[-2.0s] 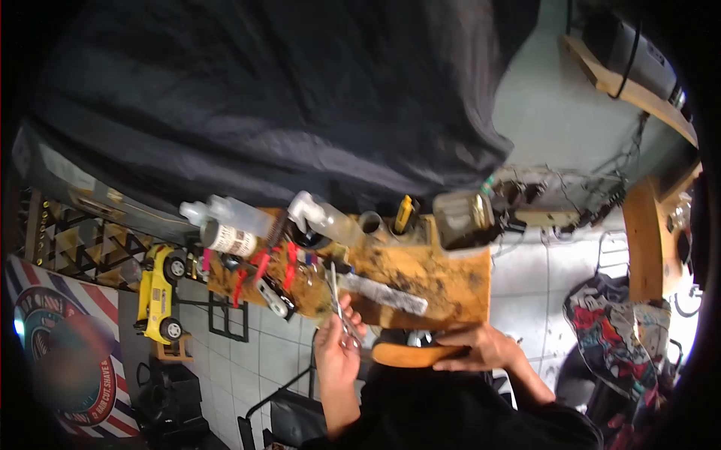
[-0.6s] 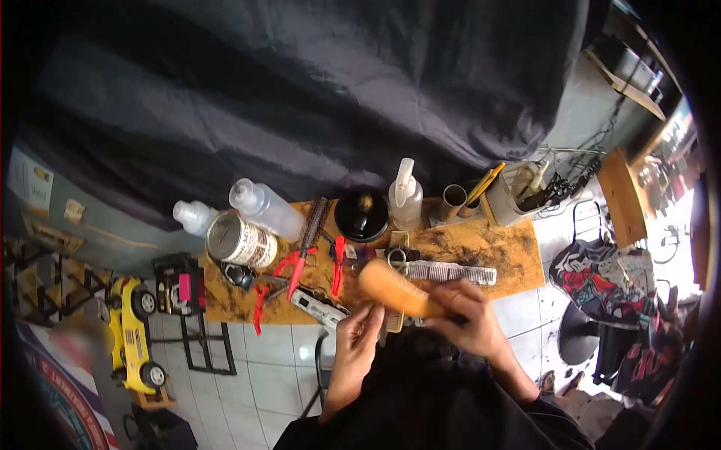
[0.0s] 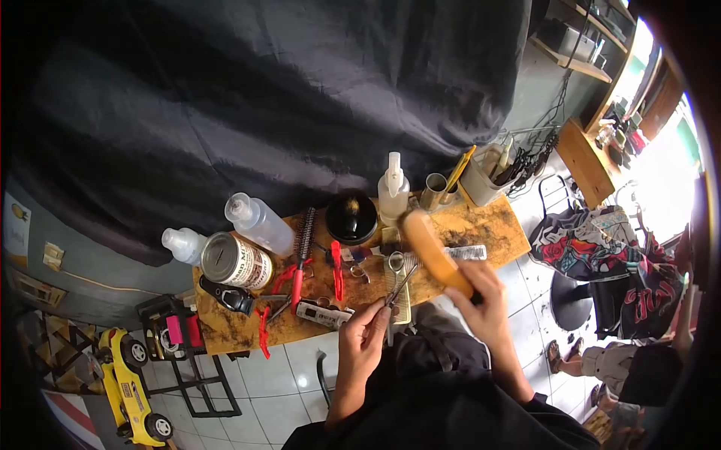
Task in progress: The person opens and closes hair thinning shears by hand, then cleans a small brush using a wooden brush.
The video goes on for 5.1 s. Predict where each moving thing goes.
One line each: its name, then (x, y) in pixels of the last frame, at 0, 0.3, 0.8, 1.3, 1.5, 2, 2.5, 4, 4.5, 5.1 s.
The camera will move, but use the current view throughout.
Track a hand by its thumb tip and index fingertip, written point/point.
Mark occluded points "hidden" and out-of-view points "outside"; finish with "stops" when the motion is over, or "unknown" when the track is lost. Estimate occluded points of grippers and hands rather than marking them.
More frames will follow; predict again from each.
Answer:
silver hair thinning shears: (391, 299) (391, 283) (428, 280) (419, 272) (411, 263) (411, 283) (402, 277) (387, 278) (380, 279) (359, 303)
wooden bristle brush: (444, 268) (435, 291) (480, 216) (468, 222) (446, 284) (457, 268) (453, 289) (430, 265) (435, 259) (422, 278)
left hand: (386, 310)/(387, 299) (390, 296)/(395, 280) (421, 292)/(433, 278) (412, 278)/(421, 267) (408, 276)/(414, 265) (407, 290)/(416, 278) (391, 289)/(400, 274) (390, 284)/(383, 264) (384, 285)/(374, 271) (375, 287)/(360, 282)
right hand: (448, 290)/(459, 263) (450, 313)/(449, 281) (484, 246)/(491, 219) (475, 246)/(481, 226) (463, 295)/(461, 269) (471, 286)/(465, 257) (468, 302)/(460, 275) (450, 284)/(446, 252) (452, 282)/(450, 250) (439, 301)/(437, 267)

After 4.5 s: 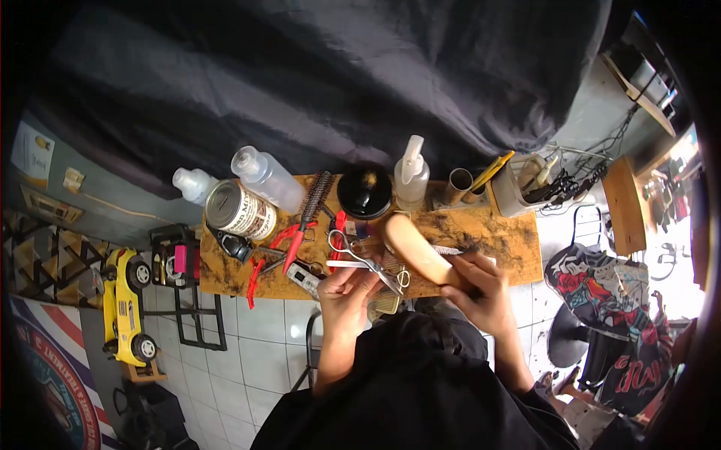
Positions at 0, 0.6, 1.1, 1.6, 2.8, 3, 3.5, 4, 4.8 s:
silver hair thinning shears: (371, 265) (343, 284) (375, 298) (389, 300) (408, 276) (408, 293) (409, 281) (406, 281) (385, 263)
wooden bristle brush: (433, 263) (411, 280) (424, 287) (433, 275) (471, 246) (447, 278) (455, 263) (463, 244) (445, 288)
left hand: (373, 273)/(366, 256) (364, 272)/(349, 263) (383, 288)/(376, 282) (392, 294)/(395, 285) (403, 286)/(406, 281) (404, 291)/(407, 287) (400, 296)/(411, 286) (399, 305)/(405, 290) (379, 265)/(389, 243)
right hand: (442, 293)/(451, 259) (420, 310)/(430, 273) (434, 317)/(439, 282) (449, 299)/(454, 268) (478, 271)/(487, 243) (464, 300)/(465, 268) (471, 285)/(476, 260) (473, 268)/(480, 242) (454, 312)/(461, 278)

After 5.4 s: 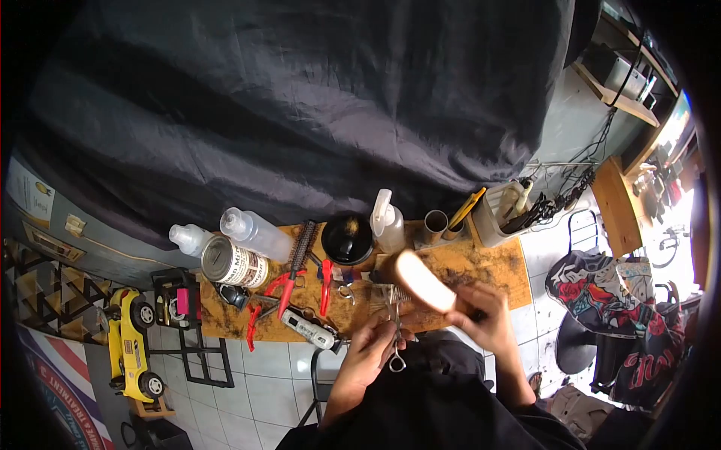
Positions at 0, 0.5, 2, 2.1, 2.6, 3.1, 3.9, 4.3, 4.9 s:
silver hair thinning shears: (397, 326) (415, 330) (394, 332) (395, 328) (383, 324) (379, 322) stops
wooden bristle brush: (439, 295) (458, 283) (416, 334) (432, 307) (419, 312) (406, 320) (423, 305) (432, 285) (415, 296)
left hand: (391, 327)/(399, 310) (418, 344)/(421, 313) (386, 331)/(391, 309) (388, 333)/(393, 310) (370, 330)/(383, 310) (383, 342)/(380, 304) (366, 328)/(379, 303) (369, 330)/(380, 306) (323, 317)/(376, 306)
right hand: (446, 318)/(456, 291) (460, 310)/(477, 280) (429, 349)/(436, 325) (442, 327)/(452, 304) (431, 332)/(441, 310) (416, 346)/(418, 322) (440, 320)/(452, 294) (444, 311)/(454, 284) (427, 321)/(436, 302)

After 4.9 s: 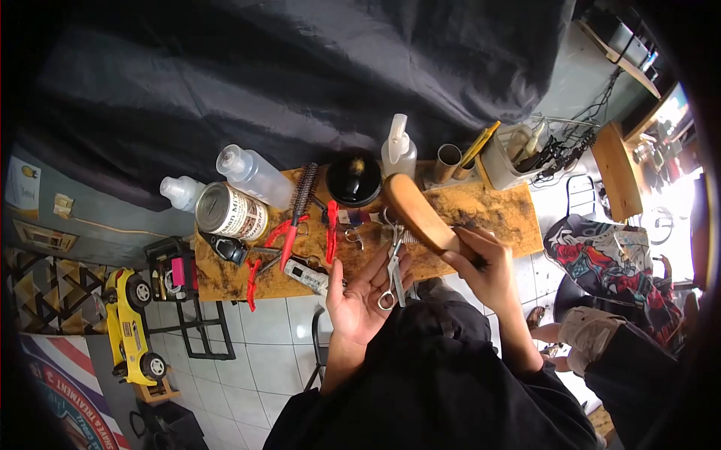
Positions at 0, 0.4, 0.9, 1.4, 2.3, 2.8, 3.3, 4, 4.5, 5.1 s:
silver hair thinning shears: (394, 259) (369, 262) (355, 275) (391, 271) (480, 258) (477, 269) (456, 275) (454, 270) (499, 259) (504, 280)
wooden bristle brush: (434, 231) (411, 274) (400, 309) (426, 344) (526, 245) (524, 283) (501, 281) (527, 253) (511, 228) (512, 232)
left hand: (333, 260)/(389, 246) (306, 268)/(362, 253) (303, 279)/(354, 263) (359, 270)/(390, 259) (470, 251)/(483, 233) (465, 272)/(470, 249) (456, 279)/(450, 264) (447, 275)/(441, 264) (492, 255)/(489, 246) (494, 267)/(489, 255)
right hand: (448, 258)/(456, 237) (426, 309)/(427, 283) (416, 330)/(421, 298) (444, 362)/(449, 335) (541, 266)/(540, 248) (548, 288)/(542, 267) (525, 291)/(519, 271) (544, 269)/(542, 250) (531, 248)/(524, 232) (514, 308)/(519, 236)

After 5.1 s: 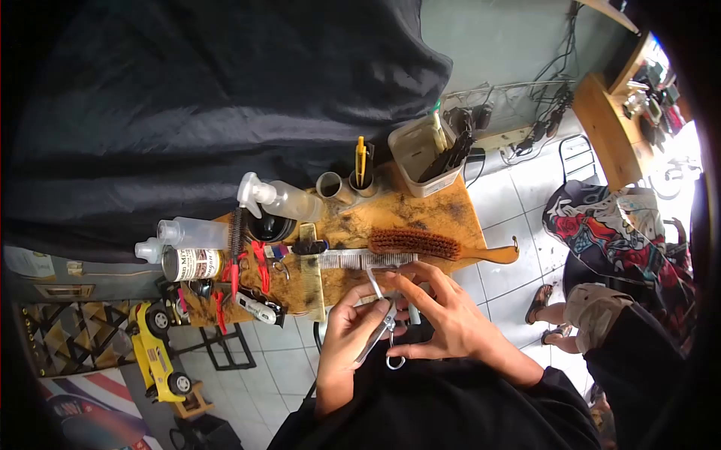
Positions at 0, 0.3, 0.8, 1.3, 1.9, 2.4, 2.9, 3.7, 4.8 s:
silver hair thinning shears: (389, 319) (338, 336) (286, 331) (291, 334) (279, 330) (241, 370) (216, 391) (224, 395) (233, 395)
left hand: (383, 303)/(385, 286) (314, 313)/(341, 310) (223, 306)/(260, 288) (216, 303)/(248, 279) (219, 291)/(245, 269) (222, 296)/(252, 290) (207, 314)/(239, 309) (211, 368)/(224, 354) (236, 335)/(254, 326)
right hand: (397, 352)/(394, 274) (338, 371)/(339, 310) (287, 350)/(288, 324) (311, 345)/(298, 325) (296, 344)/(285, 324) (257, 414)/(240, 381) (217, 419)/(221, 402) (234, 425)/(234, 411) (242, 426)/(238, 403)

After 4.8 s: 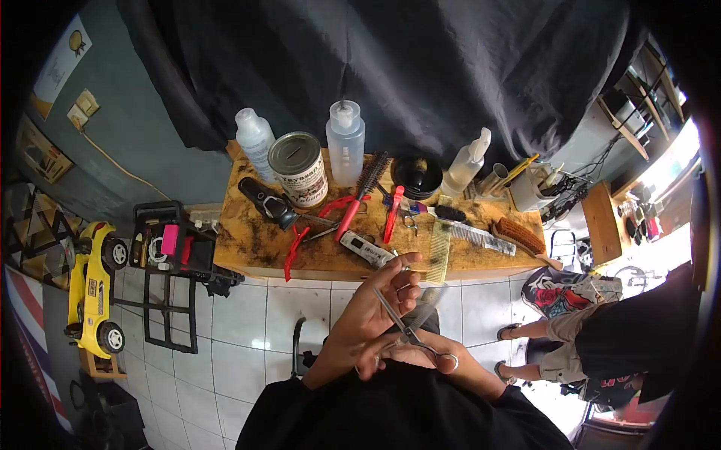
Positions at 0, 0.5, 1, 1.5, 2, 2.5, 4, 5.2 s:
silver hair thinning shears: (408, 334) (410, 314) (414, 315) (424, 319) (410, 336) (425, 331) (569, 336) (573, 337)
left hand: (396, 262)/(418, 257) (374, 253)/(417, 254) (393, 282)/(409, 269) (390, 269)/(405, 265) (411, 314)/(434, 305) (419, 314)/(451, 299) (544, 299)/(553, 300) (559, 323)/(553, 321)
right hand: (457, 364)/(372, 361) (408, 375)/(388, 356) (455, 357)/(374, 343) (467, 356)/(381, 346) (476, 355)/(369, 342) (475, 350)/(390, 355) (592, 340)/(557, 366) (599, 336)/(560, 368)

